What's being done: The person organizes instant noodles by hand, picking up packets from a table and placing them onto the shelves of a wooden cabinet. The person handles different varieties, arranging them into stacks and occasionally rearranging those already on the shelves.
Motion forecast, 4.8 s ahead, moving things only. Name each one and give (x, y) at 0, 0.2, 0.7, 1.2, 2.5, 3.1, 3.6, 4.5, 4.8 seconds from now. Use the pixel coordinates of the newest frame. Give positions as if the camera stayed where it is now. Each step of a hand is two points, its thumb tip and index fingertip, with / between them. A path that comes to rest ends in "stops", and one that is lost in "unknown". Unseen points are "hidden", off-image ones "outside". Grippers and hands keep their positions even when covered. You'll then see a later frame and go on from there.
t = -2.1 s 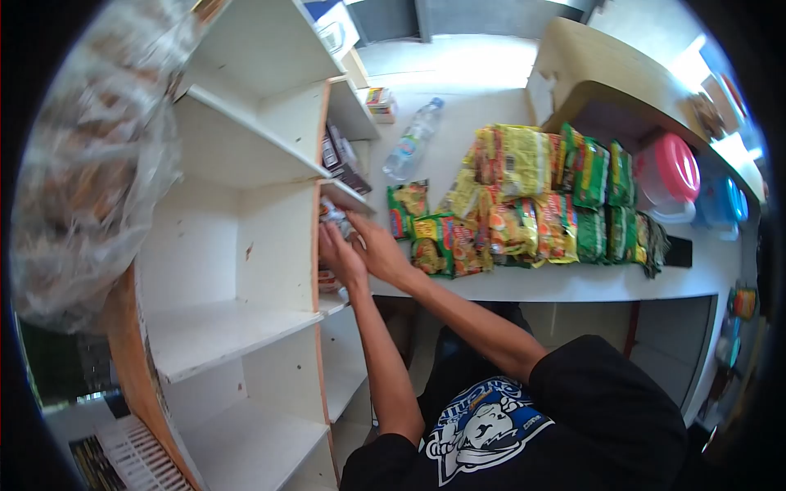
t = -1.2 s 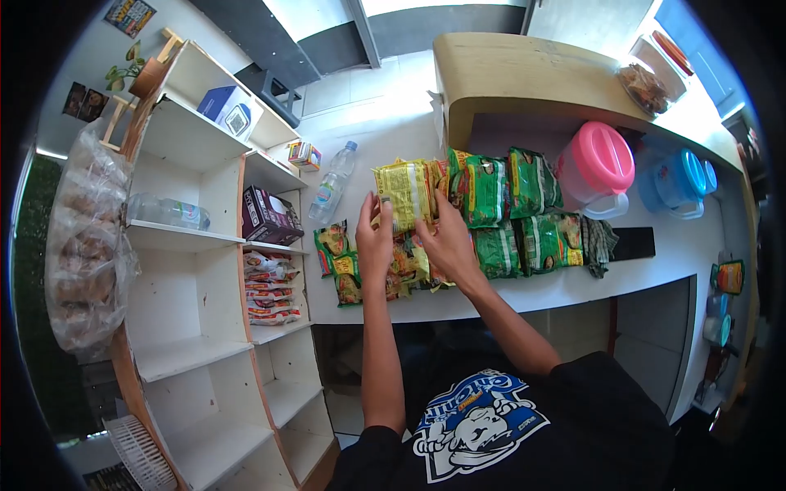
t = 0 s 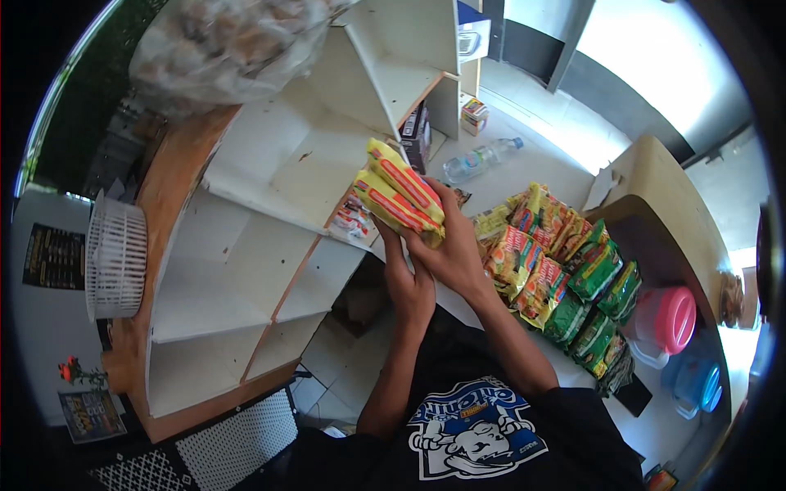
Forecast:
yellow noodle packets: (399, 190) (359, 151) (346, 126) (335, 115) stops
yellow noodle packets: (510, 258) (510, 258) (510, 258) (510, 258) (522, 261) (499, 262) (461, 251) (309, 154) (295, 147)
left hand: (417, 238)/(380, 210) (387, 203)/(344, 175) (362, 158)/(332, 141) (321, 138)/(322, 131) (514, 256)/(504, 254) (493, 260)/(478, 252) (452, 272)/(434, 264) (326, 181)/(301, 163) (308, 166)/(290, 157)
right hand: (406, 230)/(424, 176) (364, 185)/(381, 139) (362, 169)/(371, 137) (333, 158)/(341, 127) (525, 322)/(548, 298) (520, 322)/(539, 295) (458, 309)/(468, 266) (346, 182)/(351, 149) (338, 186)/(336, 139)

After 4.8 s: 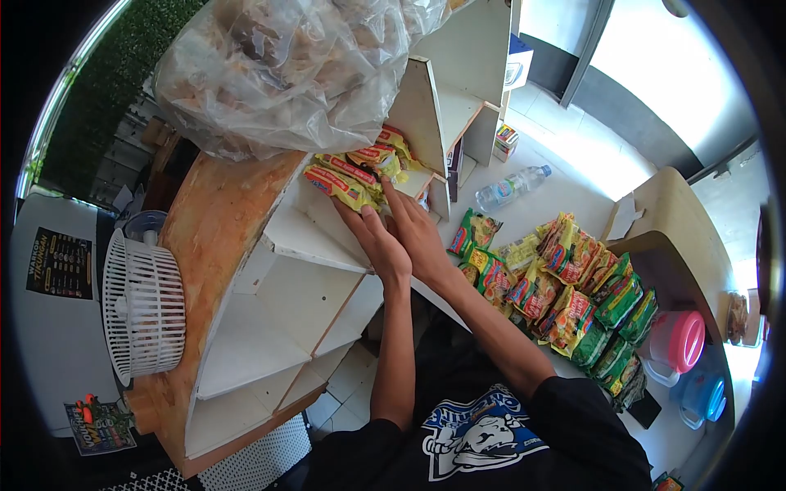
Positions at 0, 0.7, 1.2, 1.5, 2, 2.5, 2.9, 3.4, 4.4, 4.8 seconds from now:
yellow noodle packets: (566, 319) (566, 319) (566, 319) (566, 319) (566, 319) (566, 319) (566, 319) (571, 320) (519, 296) (496, 245)
left hand: (361, 206)/(334, 191) (377, 199)/(329, 196) (363, 200)/(320, 188) (373, 199)/(323, 190) (366, 208)/(326, 191) (375, 205)/(318, 206) (475, 283)/(440, 258) (564, 318)/(557, 306) (504, 306)/(501, 286) (387, 235)/(354, 236)
right hand: (388, 225)/(388, 177) (396, 249)/(401, 195) (388, 227)/(385, 182) (387, 232)/(379, 192) (403, 245)/(407, 197) (405, 247)/(411, 198) (487, 289)/(501, 257) (570, 345)/(592, 332) (525, 320)/(545, 291) (495, 270)/(531, 233)

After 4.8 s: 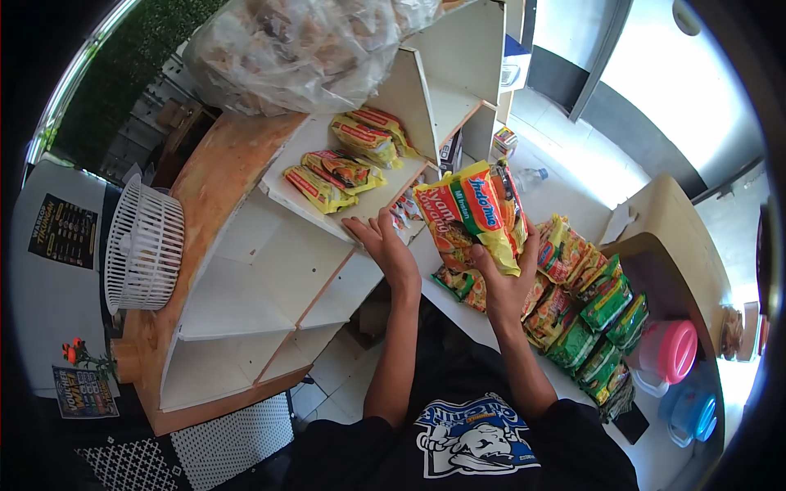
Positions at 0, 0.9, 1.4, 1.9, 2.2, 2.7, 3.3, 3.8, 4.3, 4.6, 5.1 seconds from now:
yellow noodle packets: (332, 179) (332, 179) (332, 179) (321, 149) (332, 150) (340, 154) (348, 157) (349, 156) (352, 155) (340, 160) (340, 160)
yellow noodle packets: (473, 218) (316, 176) (318, 173) (313, 169) (313, 169) (313, 169) (313, 169) (318, 179) (311, 173) (326, 167) (323, 190)
left hand: (376, 209)/(347, 211) (419, 207)/(396, 191) (419, 241)/(379, 224) (404, 223)/(346, 210) (397, 228)/(368, 211) (380, 221)/(367, 209) (392, 238)/(358, 214) (371, 197)/(346, 168) (350, 179)/(321, 149) (367, 176)/(337, 149) (427, 224)/(408, 197)
right hand: (473, 245)/(511, 215) (330, 214)/(339, 156) (343, 206)/(333, 149) (332, 178)/(308, 162) (342, 187)/(317, 163) (326, 182)/(314, 162) (371, 187)/(373, 173) (366, 192)/(369, 181) (364, 185)/(364, 175) (396, 211)/(393, 193) (514, 298)/(517, 285)

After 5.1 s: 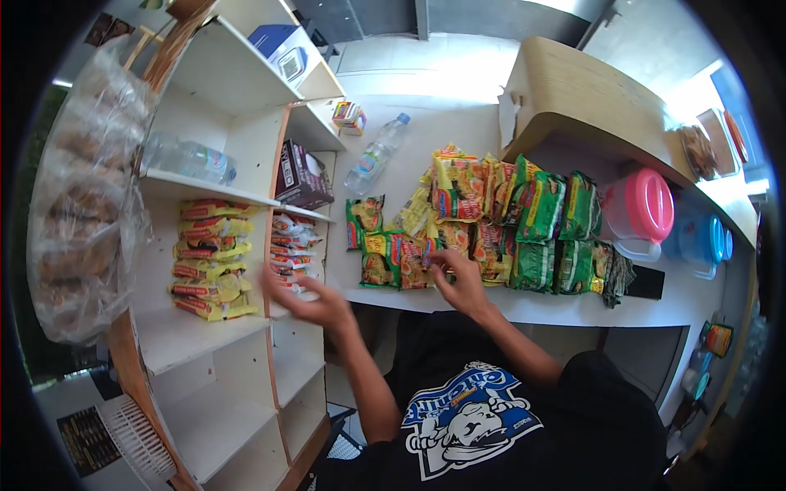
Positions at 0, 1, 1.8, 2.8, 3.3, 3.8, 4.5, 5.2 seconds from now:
yellow noodle packets: (458, 185) (456, 181) (248, 288) (194, 236) (181, 222) stops
left hand: (295, 275)/(262, 267) (456, 188)/(431, 186) (292, 335)/(246, 303) (195, 241)/(172, 241) (244, 268)/(208, 262) (423, 254)/(421, 245) (448, 245)/(435, 245) (446, 258)/(434, 243)
right hand: (434, 270)/(430, 256) (460, 247)/(468, 208) (275, 309)/(253, 256) (222, 254)/(201, 229) (241, 255)/(211, 218) (458, 273)/(464, 246) (441, 281)/(458, 243) (451, 267)/(462, 244)

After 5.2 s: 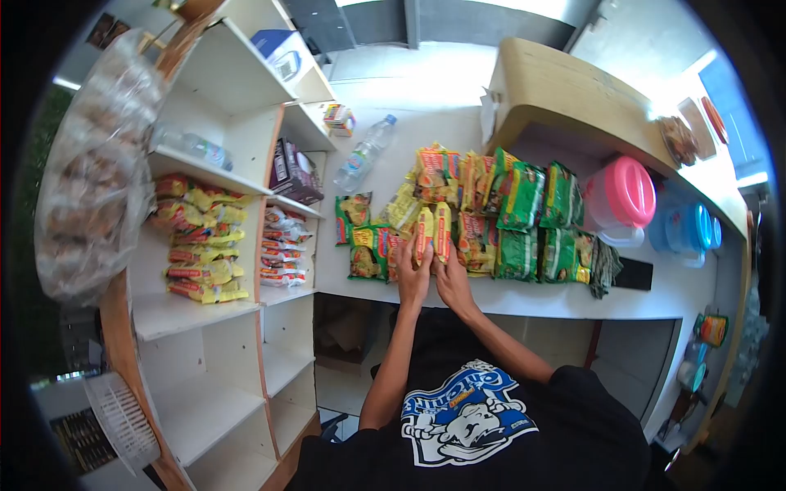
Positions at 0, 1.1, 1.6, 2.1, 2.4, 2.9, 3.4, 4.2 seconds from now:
yellow noodle packets: (432, 233) (168, 254) (173, 251) stops
yellow noodle packets: (476, 243) (476, 243) (476, 243) (476, 243) (473, 244) (471, 239) (440, 251) (191, 288)
left hand: (430, 246)/(419, 235) (199, 265)/(178, 264) (203, 250)/(166, 268) (395, 278)/(392, 265) (454, 255)/(449, 246) (480, 245)/(464, 244) (448, 257)/(429, 255) (268, 341)/(208, 322)
right hand: (436, 256)/(446, 235) (201, 258)/(182, 217) (208, 267)/(184, 231) (407, 279)/(404, 262) (474, 280)/(487, 254) (474, 287)/(491, 256) (445, 294)/(459, 254) (201, 283)/(198, 257)

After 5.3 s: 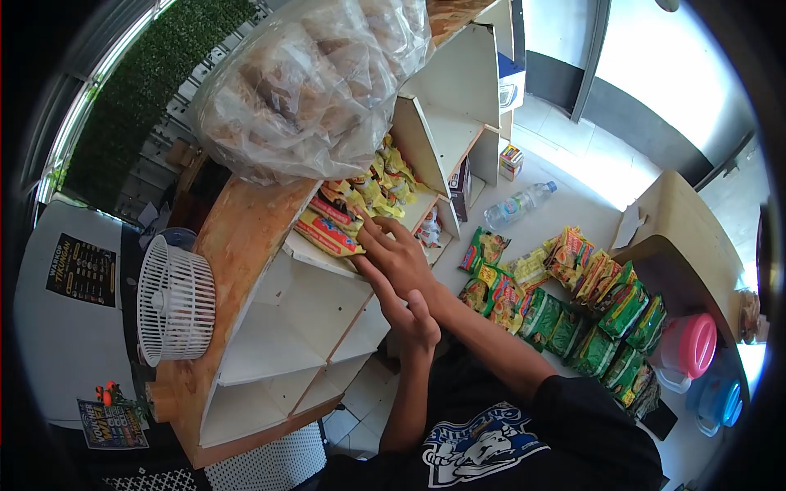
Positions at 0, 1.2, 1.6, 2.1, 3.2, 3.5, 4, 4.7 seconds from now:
yellow noodle packets: (571, 258) (571, 258) (571, 258) (571, 258) (571, 258) (571, 258) (570, 256) (553, 265)
left hand: (410, 291)/(358, 256) (398, 268)/(347, 248) (401, 244)/(352, 214) (393, 225)/(339, 205) (392, 232)/(353, 216) (444, 282)/(433, 261) (550, 260)/(541, 251) (553, 264)/(535, 260)
right hand: (361, 256)/(353, 225) (365, 225)/(368, 197) (347, 204)/(355, 194) (371, 211)/(376, 203) (371, 216)/(359, 170) (416, 232)/(411, 199) (562, 296)/(566, 291) (553, 303)/(574, 290)

